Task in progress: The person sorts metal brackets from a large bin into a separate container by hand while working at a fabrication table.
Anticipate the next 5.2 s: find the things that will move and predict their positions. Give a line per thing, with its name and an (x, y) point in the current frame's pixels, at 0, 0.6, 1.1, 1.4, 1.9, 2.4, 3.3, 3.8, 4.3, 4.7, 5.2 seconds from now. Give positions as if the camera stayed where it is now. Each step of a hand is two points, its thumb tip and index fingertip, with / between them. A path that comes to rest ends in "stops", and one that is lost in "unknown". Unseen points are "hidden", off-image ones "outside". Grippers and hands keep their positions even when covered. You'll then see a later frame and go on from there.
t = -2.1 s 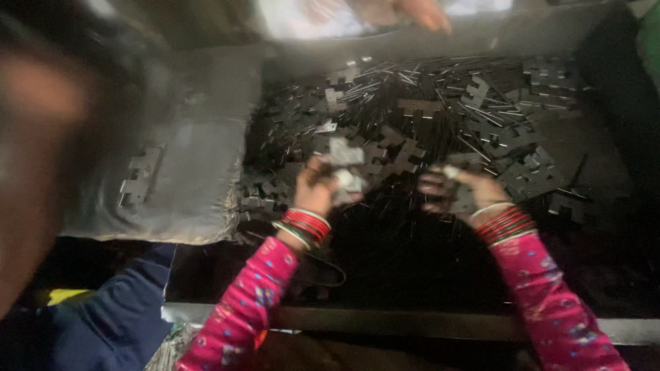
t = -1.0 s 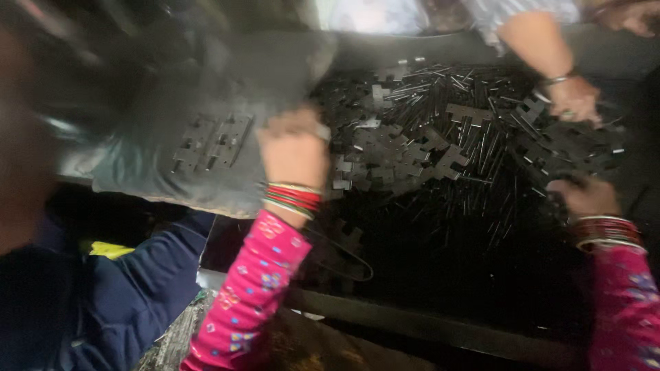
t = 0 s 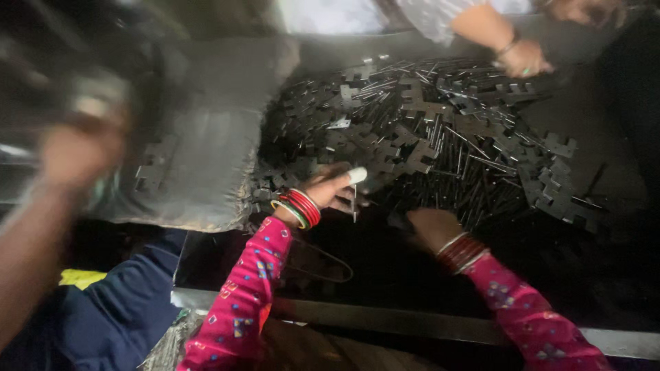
notched metal hinge plate: (402, 222) (438, 187) hidden hidden hidden hidden hidden hidden hidden hidden hidden
notched metal hinge plate: (354, 194) (398, 208) (358, 156) (199, 123) (185, 159) hidden hidden hidden hidden hidden hidden
notched metal hinge plate: hidden hidden hidden hidden (509, 185) (480, 188) (438, 195) hidden hidden hidden hidden
notched metal hinge plate: hidden hidden hidden hidden hidden (352, 184) (381, 194) (185, 137) (174, 161) hidden hidden
notched metal hinge plate: hidden hidden hidden hidden hidden hidden hidden hidden (458, 218) (433, 200) (386, 219)
left hand: (353, 177)/(350, 167) (404, 225)/(393, 201) (345, 172)/(352, 142) (188, 143)/(182, 123) (319, 209)/(314, 207) (335, 174)/(342, 159) (394, 209)/(380, 185) (182, 145)/(172, 125) (309, 198)/(305, 200) (318, 205)/(321, 194) (347, 230)/(333, 201)
right hand: (406, 237)/(414, 227) (420, 194)/(412, 199) (507, 188)/(530, 191) (529, 200)/(540, 201) (533, 202)/(536, 195) (456, 183)/(444, 184) (429, 187)/(419, 186) (432, 292)/(410, 270) (464, 212)/(450, 199) (418, 211)/(419, 205) (404, 224)/(393, 216)

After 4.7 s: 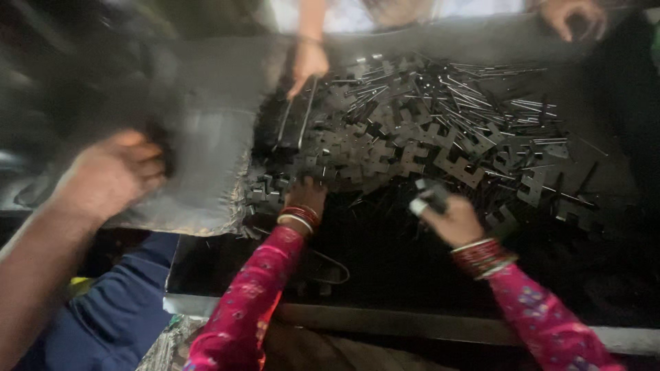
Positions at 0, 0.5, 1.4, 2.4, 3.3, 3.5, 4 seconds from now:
notched metal hinge plate: (433, 196) (386, 214) (439, 202) (171, 164) hidden hidden hidden
notched metal hinge plate: hidden hidden hidden (497, 181) (468, 173) (464, 172) (455, 194)
left hand: (317, 200)/(320, 189) (346, 226)/(333, 197) (395, 201)/(393, 192) (317, 175)/(316, 168) (322, 191)/(305, 166) (319, 183)/(311, 174) (425, 226)/(419, 199)
right hand: (418, 207)/(419, 200) (403, 219)/(393, 211) (431, 196)/(419, 189) (517, 187)/(518, 181) (449, 182)/(452, 177) (445, 180)/(457, 166) (437, 200)/(426, 204)

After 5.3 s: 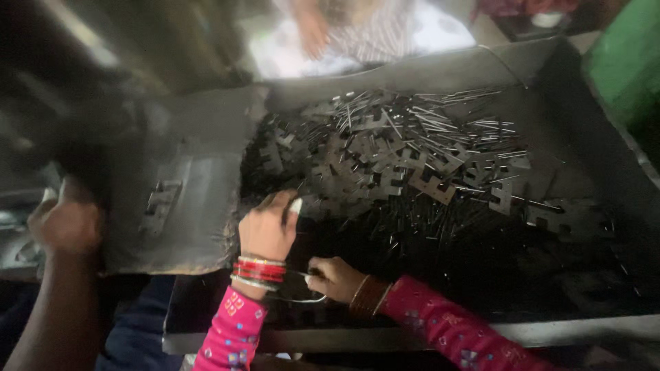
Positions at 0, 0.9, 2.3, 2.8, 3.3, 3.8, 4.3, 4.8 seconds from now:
bent metal tongs: (294, 286) (420, 210) (563, 243) (530, 261) (462, 270) (480, 247) (453, 252) (397, 224)
left hand: (294, 208)/(293, 191) (390, 241)/(380, 221) (461, 264)/(477, 231) (463, 267)/(487, 240) (362, 270)/(396, 251) (425, 250)/(457, 230) (401, 278)/(408, 263) (384, 262)/(362, 231)
right hand: (309, 284)/(314, 274) (524, 256)/(545, 244) outside outside outside outside (644, 241)/outside (407, 250)/(395, 247)

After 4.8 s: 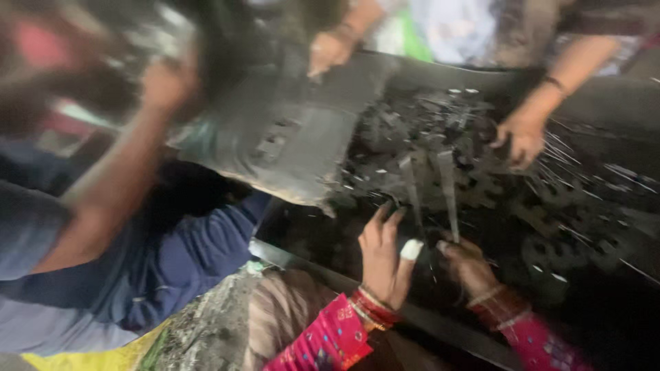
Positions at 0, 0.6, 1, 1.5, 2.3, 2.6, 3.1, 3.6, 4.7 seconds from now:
bent metal tongs: (435, 211) (417, 232) (405, 246) (395, 243) hidden hidden hidden hidden hidden
notched metal hinge plate: hidden hidden hidden hidden hidden (398, 219) (400, 215) (403, 220) (268, 156)
left hand: (415, 245)/(398, 212) (371, 238)/(368, 219) (312, 225)/(312, 214) (308, 226)/(314, 210) (371, 203)/(366, 196) (399, 246)/(381, 240) (409, 248)/(392, 245) (391, 210)/(403, 209) (304, 164)/(290, 148)
right hand: (436, 243)/(424, 238) (383, 251)/(373, 227) (453, 260)/(424, 230) (405, 265)/(402, 224) (461, 279)/(468, 261) (450, 268)/(454, 247) (539, 234)/(526, 227) (540, 254)/(537, 245) (504, 271)/(494, 247)

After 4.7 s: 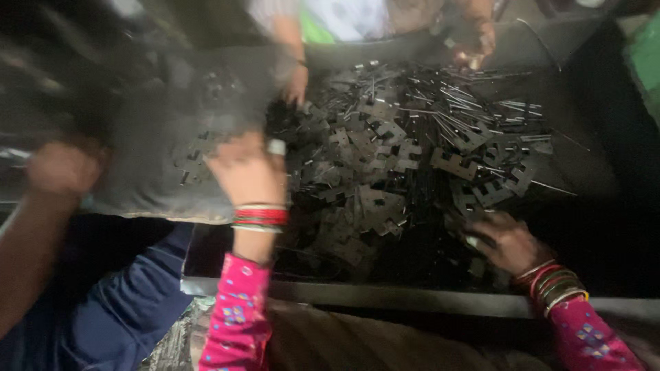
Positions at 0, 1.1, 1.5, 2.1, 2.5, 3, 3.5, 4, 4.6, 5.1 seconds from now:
notched metal hinge plate: (232, 149) (199, 159) (199, 159) (199, 159) (199, 159) (199, 159) (199, 159) (199, 159) hidden hidden
notched metal hinge plate: hidden (366, 212) (376, 182) (332, 173) (163, 159) (161, 172) (161, 172) hidden hidden hidden
notched metal hinge plate: hidden hidden hidden hidden hidden hidden (384, 208) (366, 187) (373, 204) (384, 216)
left hand: (274, 155)/(256, 139) (378, 221)/(358, 216) (363, 182)/(368, 173) (326, 193)/(323, 169) (166, 149)/(153, 139) (379, 222)/(374, 225) (379, 207)/(386, 200) (351, 177)/(352, 173) (366, 198)/(368, 187) (382, 209)/(381, 196)
right hand: (481, 244)/(470, 222) (435, 262)/(429, 245) (475, 224)/(478, 214) (475, 238)/(487, 238) (496, 257)/(518, 257) (489, 233)/(494, 219) (549, 212)/(493, 212) (459, 272)/(468, 253) (495, 215)/(481, 205) (432, 222)/(422, 212)

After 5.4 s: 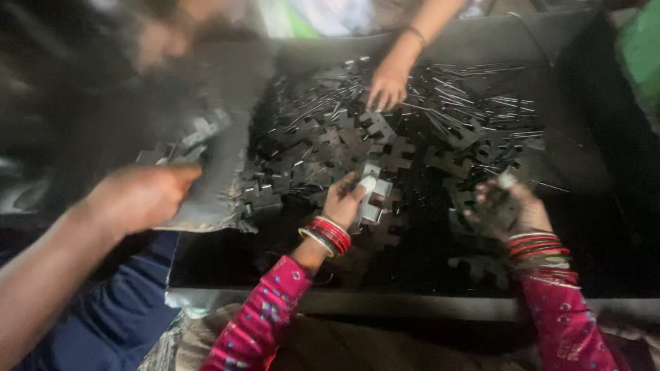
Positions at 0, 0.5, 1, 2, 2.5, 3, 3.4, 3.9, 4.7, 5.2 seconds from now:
notched metal hinge plate: (371, 194) (398, 181) (173, 148) (154, 166) (154, 166) (154, 166) hidden hidden hidden hidden
notched metal hinge plate: hidden hidden hidden (381, 201) (385, 177) (416, 233) (423, 224) (214, 141) (200, 157) (200, 157)
notched metal hinge plate: hidden hidden hidden hidden hidden hidden hidden (377, 202) (377, 198) (400, 224)
left hand: (364, 186)/(363, 173) (387, 202)/(380, 187) (182, 158)/(174, 146) (391, 220)/(389, 212) (363, 191)/(364, 166) (424, 251)/(417, 220) (408, 224)/(407, 202) (210, 151)/(204, 147) (373, 204)/(373, 194) (390, 224)/(388, 195)
right hand: (500, 181)/(488, 182) (439, 225)/(449, 215) (468, 227)/(481, 216) (435, 252)/(439, 241) (481, 226)/(484, 217) (430, 226)/(415, 222) (479, 235)/(483, 209) (485, 234)/(487, 214) (486, 201)/(481, 205) (446, 240)/(438, 225)

